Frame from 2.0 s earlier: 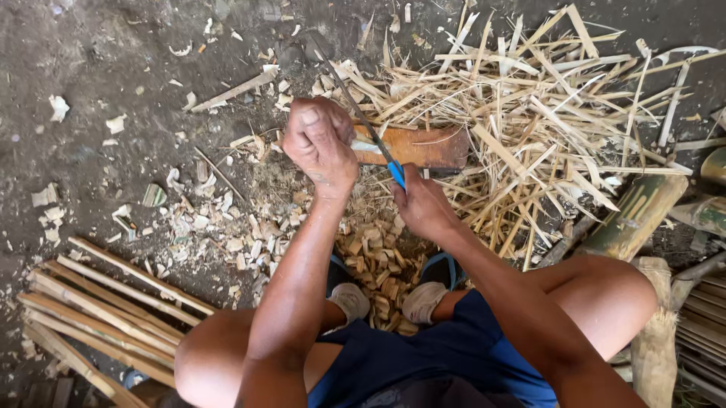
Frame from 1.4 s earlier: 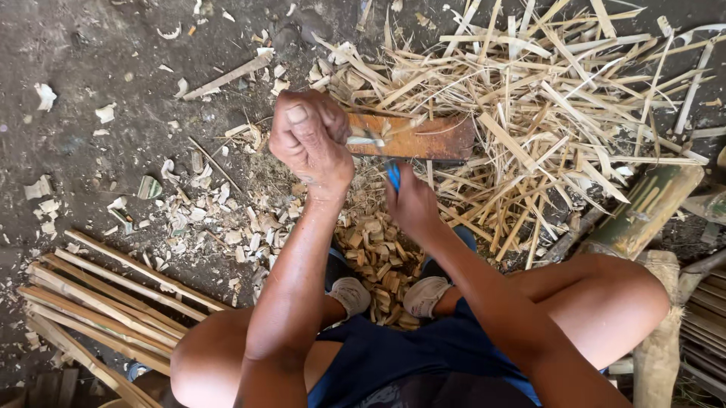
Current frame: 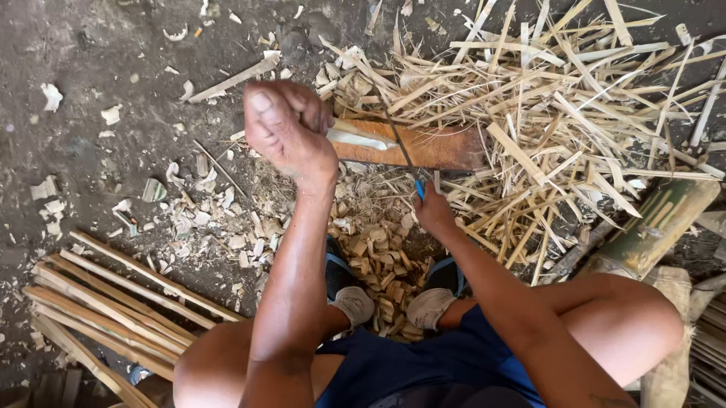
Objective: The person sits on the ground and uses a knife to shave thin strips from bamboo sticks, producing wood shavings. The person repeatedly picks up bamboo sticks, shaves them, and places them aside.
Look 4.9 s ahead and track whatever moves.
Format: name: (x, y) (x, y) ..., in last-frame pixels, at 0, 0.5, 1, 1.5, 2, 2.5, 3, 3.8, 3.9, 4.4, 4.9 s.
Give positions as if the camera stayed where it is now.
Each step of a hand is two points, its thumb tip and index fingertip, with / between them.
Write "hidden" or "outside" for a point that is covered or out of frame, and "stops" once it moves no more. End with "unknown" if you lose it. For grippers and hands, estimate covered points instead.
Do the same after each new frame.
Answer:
long knife with blue handle: (403, 147) (408, 131) (383, 111) (398, 118) (389, 121) (383, 128) (413, 153) (403, 149) (402, 148) (393, 134) (409, 168)
pale split bamboo stick: (331, 133) (360, 125) (364, 129) (369, 123) (376, 131) (354, 138) (342, 140) (362, 111) (365, 120) (355, 107) (365, 134)
left hand: (265, 108)/(300, 109) (353, 99)/(348, 88) (368, 109)/(364, 105) (377, 102)/(370, 99) (379, 108)/(372, 107) (340, 120)/(340, 109) (296, 119)/(321, 115) (356, 108)/(342, 81) (356, 105)/(343, 78) (343, 86)/(328, 57) (332, 104)/(346, 92)
right hand: (418, 196)/(427, 186) (429, 192)/(434, 178) (420, 186)/(422, 169) (424, 178)/(429, 158) (408, 178)/(411, 175) (406, 186)/(413, 178) (425, 198)/(435, 189) (418, 187)/(426, 176) (418, 185)/(425, 179) (410, 183)/(419, 184) (418, 198)/(430, 184)

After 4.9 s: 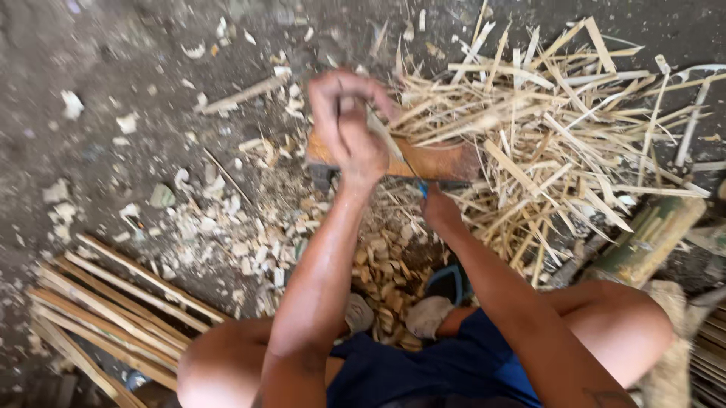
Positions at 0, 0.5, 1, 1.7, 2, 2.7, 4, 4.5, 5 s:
long knife with blue handle: (411, 168) (406, 161) (416, 160) (420, 158) (359, 125) (384, 135) (384, 140) (409, 154) (410, 167)
pale split bamboo stick: (374, 122) (354, 155) (392, 225) (360, 143) (358, 142) (339, 137) (366, 138) (365, 141) (372, 124)
left hand: (345, 93)/(358, 82) (298, 156)/(305, 131) (390, 167)/(397, 169) (348, 120)/(337, 115) (321, 149)/(331, 130) (300, 141)/(316, 128) (335, 141)/(348, 126) (330, 136)/(349, 122) (342, 109)/(357, 99)
right hand: (419, 197)/(430, 184) (419, 203)/(429, 193) (430, 212)/(437, 209) (428, 211)/(435, 203) (396, 191)/(402, 174) (397, 195)/(404, 184) (404, 192)/(410, 183) (409, 182)/(418, 171) (413, 197)/(423, 187)

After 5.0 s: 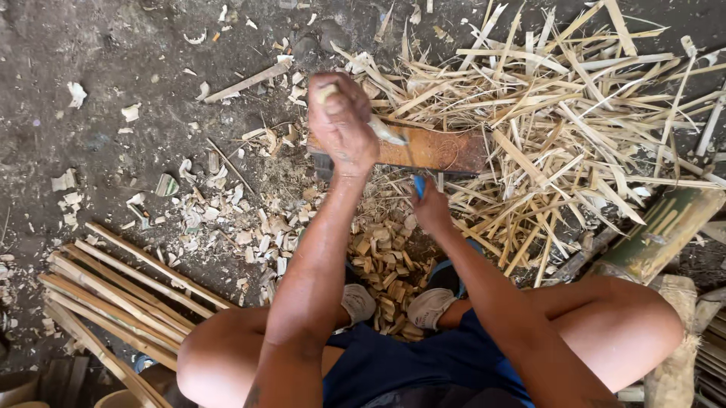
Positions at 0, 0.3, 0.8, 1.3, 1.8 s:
long knife with blue handle: (411, 159) (380, 115) (411, 155) (381, 138) (390, 146)
pale split bamboo stick: (365, 118) (353, 110) (333, 139) (341, 126) (330, 119)
left hand: (333, 103)/(350, 92) (317, 107)/(334, 94) (286, 130)/(301, 114) (327, 100)/(315, 92) (306, 94)/(294, 84)
right hand: (414, 190)/(424, 179) (402, 186)/(409, 176) (424, 207)/(434, 192) (398, 189)/(405, 178) (395, 189)/(404, 177)

